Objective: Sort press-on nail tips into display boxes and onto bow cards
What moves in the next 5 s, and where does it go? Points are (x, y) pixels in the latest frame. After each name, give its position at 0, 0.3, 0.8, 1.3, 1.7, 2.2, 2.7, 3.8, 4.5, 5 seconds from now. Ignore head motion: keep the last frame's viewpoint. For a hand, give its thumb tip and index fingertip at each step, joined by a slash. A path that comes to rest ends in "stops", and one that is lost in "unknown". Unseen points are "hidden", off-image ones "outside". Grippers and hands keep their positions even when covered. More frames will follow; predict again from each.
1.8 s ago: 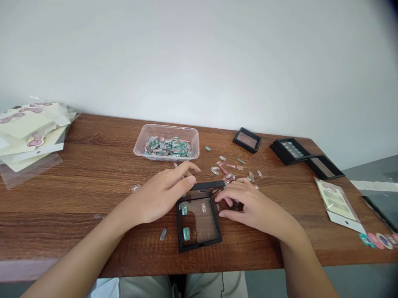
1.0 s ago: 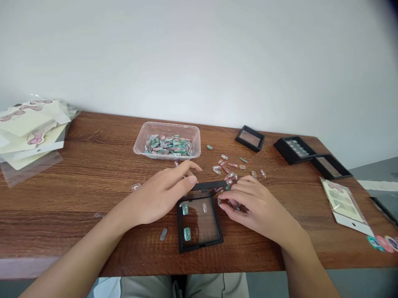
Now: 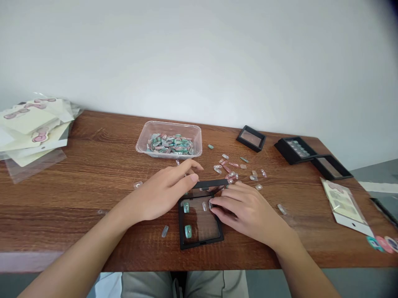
right hand: (214, 206)/(212, 206) (215, 206)/(212, 207) (208, 211)/(206, 206) (206, 208)/(206, 205) (231, 191)/(227, 192) (214, 206)/(213, 205) (212, 208)/(212, 204) (226, 192)/(227, 195) (225, 195)/(224, 194) (232, 192)/(225, 192)

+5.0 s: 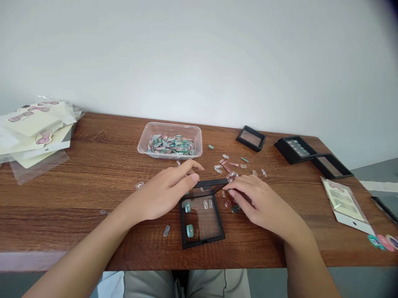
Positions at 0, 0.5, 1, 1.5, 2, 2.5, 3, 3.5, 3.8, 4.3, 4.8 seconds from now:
clear pink glitter nail tip: (223, 195) (224, 193) (221, 207) (215, 224) (216, 226) stops
left hand: (199, 172)/(205, 171) (199, 173)/(205, 172) (199, 173)/(204, 172) (199, 173)/(205, 171) (200, 173)/(205, 172) (199, 173)/(205, 172) (199, 173)/(205, 173) (195, 168)/(204, 173) (186, 160)/(193, 169) (185, 157)/(189, 163) (187, 162)/(186, 163)
right hand: (233, 192)/(225, 192) (226, 194)/(227, 197) (223, 208)/(225, 210) (218, 224)/(220, 228) (219, 225)/(220, 228) (234, 192)/(231, 197) (235, 182)/(234, 182) (239, 174)/(236, 178) (229, 167)/(225, 169) (232, 164)/(222, 168) (244, 157)/(234, 155)

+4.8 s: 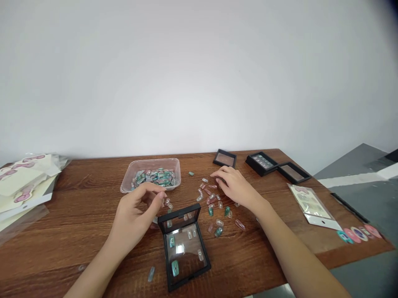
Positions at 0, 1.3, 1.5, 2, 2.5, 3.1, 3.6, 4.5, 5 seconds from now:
clear pink glitter nail tip: hidden hidden hidden hidden hidden (203, 188) (211, 184) (189, 247) (188, 247)
left hand: (163, 194)/(163, 195) (162, 190)/(162, 194) (162, 190)/(163, 194) (162, 190)/(163, 194) (162, 189)/(163, 194) (161, 203)/(163, 212) (162, 206)/(155, 226) (160, 198)/(152, 220) (160, 198)/(152, 219)
right hand: (218, 178)/(211, 177) (208, 180)/(203, 178) (202, 186)/(201, 184) (201, 188)/(207, 193) (203, 190)/(200, 190) (204, 189)/(203, 189) (214, 185)/(211, 184) (192, 244)/(192, 249) (191, 242)/(191, 247)

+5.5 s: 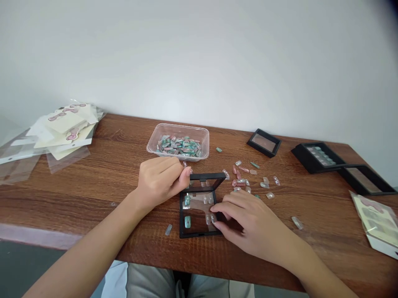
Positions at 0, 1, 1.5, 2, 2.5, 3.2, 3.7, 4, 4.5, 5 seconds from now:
right hand: (218, 218)/(214, 216) (275, 181)/(272, 184) (270, 197)/(273, 199) (279, 186)/(272, 186) (271, 184)/(264, 180) (260, 185)/(249, 180) (252, 186)/(254, 192) (254, 186)/(261, 192) (262, 187)/(252, 183) (263, 188)/(254, 185)

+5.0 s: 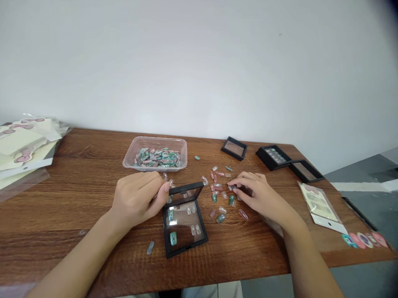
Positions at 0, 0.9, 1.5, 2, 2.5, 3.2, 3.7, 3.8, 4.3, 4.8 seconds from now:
teal glitter nail tip: hidden (156, 198) (156, 198) (156, 200) (138, 164) (147, 177) (139, 177) (140, 178) (138, 180) (144, 186)
left hand: (164, 182)/(158, 202) (121, 148)/(133, 165) (152, 206)/(152, 203) (150, 203)/(150, 206) (140, 167)/(138, 168) (149, 180)/(150, 178) (141, 182)/(146, 180) (141, 182)/(147, 181) (143, 183)/(150, 184) (147, 186)/(155, 193)
right hand: (236, 188)/(228, 187) (225, 191)/(218, 185) (220, 201)/(213, 190) (222, 198)/(216, 188) (228, 189)/(225, 185) (193, 193)/(180, 183) (156, 182)/(135, 177) (153, 183)/(127, 178) (150, 187)/(123, 179) (154, 194)/(128, 183)

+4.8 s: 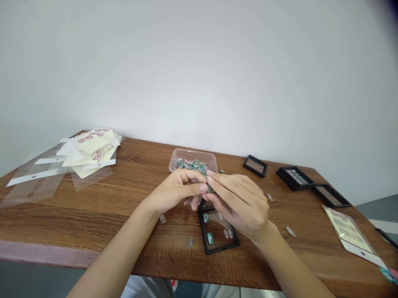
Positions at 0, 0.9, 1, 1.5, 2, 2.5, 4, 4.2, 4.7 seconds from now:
teal glitter nail tip: (208, 185) (221, 231) (221, 235) (216, 238) stops
left hand: (210, 186)/(208, 193) (208, 182)/(212, 179) (209, 183)/(212, 180) (202, 179)/(205, 184) (193, 195)/(193, 201) (188, 204)/(193, 202) (162, 153)/(166, 155) (167, 152)/(165, 153) (164, 152)/(160, 148)
right hand: (211, 193)/(204, 181) (225, 231)/(223, 228) (224, 235)/(221, 231) (220, 239)/(216, 234) (220, 239)/(215, 235) (233, 233)/(227, 231) (182, 172)/(177, 167) (183, 172)/(177, 167) (185, 166)/(182, 168)

